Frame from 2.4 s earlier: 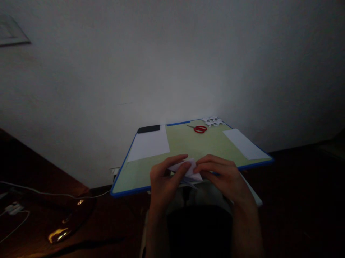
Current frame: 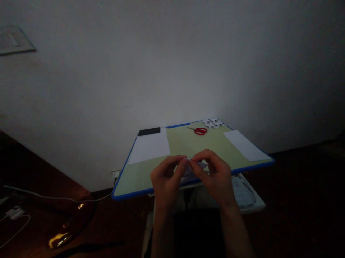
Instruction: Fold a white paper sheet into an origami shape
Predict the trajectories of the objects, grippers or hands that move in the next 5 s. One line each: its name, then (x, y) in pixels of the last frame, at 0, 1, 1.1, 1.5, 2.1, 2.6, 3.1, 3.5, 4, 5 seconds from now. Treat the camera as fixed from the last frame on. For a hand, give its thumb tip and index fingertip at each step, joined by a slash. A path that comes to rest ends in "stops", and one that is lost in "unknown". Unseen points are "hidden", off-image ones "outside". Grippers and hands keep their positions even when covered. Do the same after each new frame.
left hand: (187, 161)/(186, 159) (186, 163)/(186, 163) (187, 166)/(187, 165) (186, 166)/(188, 165) (186, 166)/(186, 166) (182, 166)/(182, 165) (182, 166)/(181, 165) (180, 164)/(179, 165) (178, 162)/(176, 162) (182, 161)/(179, 161)
right hand: (191, 162)/(193, 165) (189, 166)/(191, 167) (189, 167)/(193, 169) (190, 168)/(193, 169) (191, 168)/(194, 170) (190, 169)/(189, 169) (190, 168)/(191, 170) (190, 165)/(188, 168) (183, 170)/(186, 169) (190, 164)/(191, 173)

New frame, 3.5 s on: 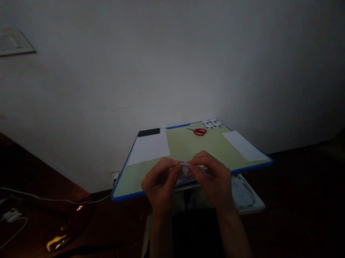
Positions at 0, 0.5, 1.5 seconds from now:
right hand: (189, 166)/(187, 170) (183, 172)/(185, 170) (190, 165)/(190, 174)

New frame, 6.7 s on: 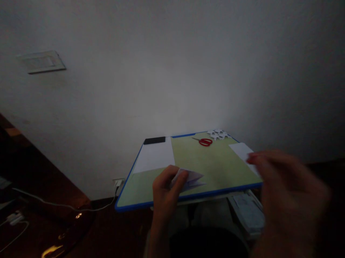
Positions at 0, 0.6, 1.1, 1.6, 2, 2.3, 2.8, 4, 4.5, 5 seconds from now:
folded white origami paper: (190, 178) (191, 183) (187, 170) (188, 178) (185, 165) (184, 166) (186, 170) (177, 164) (174, 163) (183, 172)
left hand: (186, 172)/(187, 179) (189, 172)/(189, 174) (191, 175)/(185, 171) (194, 176)/(193, 176) (187, 168)/(171, 155) (191, 170)/(175, 156) (195, 173)/(174, 154) (181, 164)/(161, 155) (178, 164)/(155, 158) (171, 171)/(163, 155)
right hand: (236, 166)/(233, 163) (192, 174)/(190, 177) (194, 169)/(197, 169) (199, 167)/(201, 180) (191, 172)/(198, 172) (193, 167)/(195, 161) (196, 169)/(200, 158) (186, 173)/(187, 158) (188, 172)/(190, 172) (198, 172)/(199, 174)

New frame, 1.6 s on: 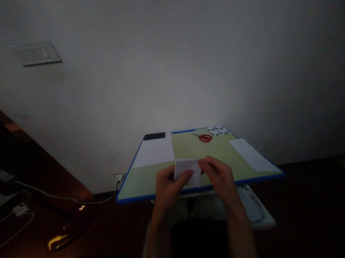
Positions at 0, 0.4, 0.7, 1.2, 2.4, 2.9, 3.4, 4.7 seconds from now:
folded white origami paper: (188, 171) (184, 159) (183, 160) (185, 164) (176, 158) (173, 157) (182, 166) (198, 176)
left hand: (193, 170)/(192, 170) (187, 162)/(170, 149) (190, 164)/(174, 151) (194, 167)/(174, 148) (181, 158)/(160, 150) (177, 157)/(154, 152) (170, 164)/(163, 149) (197, 170)/(198, 172)
right hand: (198, 161)/(200, 173) (190, 166)/(197, 166) (192, 161)/(194, 155) (195, 162)/(199, 152) (185, 167)/(187, 152) (187, 165)/(189, 165) (197, 166)/(198, 167) (199, 171)/(200, 167)

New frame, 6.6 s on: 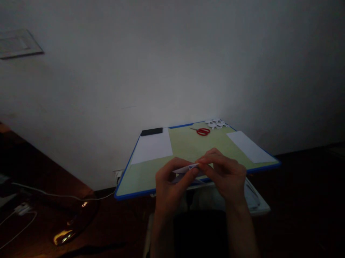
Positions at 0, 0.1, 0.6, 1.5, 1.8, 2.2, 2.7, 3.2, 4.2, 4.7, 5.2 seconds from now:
left hand: (198, 169)/(194, 171) (197, 169)/(194, 170) (196, 175)/(193, 175) (197, 173)/(195, 174) (198, 169)/(193, 173) (196, 169)/(193, 166) (196, 167)/(191, 164) (194, 165)/(195, 166) (190, 167)/(190, 168) (189, 167)/(191, 171) (193, 169)/(194, 172)

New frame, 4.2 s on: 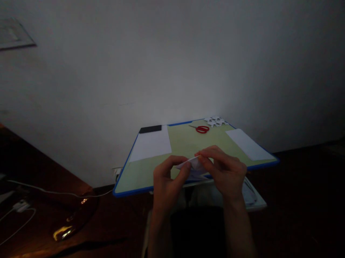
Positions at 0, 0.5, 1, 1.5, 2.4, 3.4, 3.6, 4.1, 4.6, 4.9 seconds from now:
folded white origami paper: (195, 168) (195, 168) (195, 169) (194, 173) (193, 178) (192, 171) (193, 173) (193, 174) (188, 169) (191, 165)
left hand: (189, 164)/(189, 165) (188, 164)/(189, 168) (192, 166)/(193, 169) (194, 169)/(194, 176) (196, 172)/(193, 183) (191, 164)/(190, 166) (189, 164)/(187, 166) (190, 163)/(187, 165) (182, 156)/(175, 152) (187, 159)/(183, 156)
right hand: (199, 158)/(198, 156) (198, 158)/(198, 156) (197, 159)/(196, 157) (195, 162)/(192, 160) (191, 165)/(188, 162) (194, 167)/(189, 162) (192, 168)/(189, 158) (192, 163)/(187, 160) (192, 177)/(190, 152) (193, 172)/(192, 154)

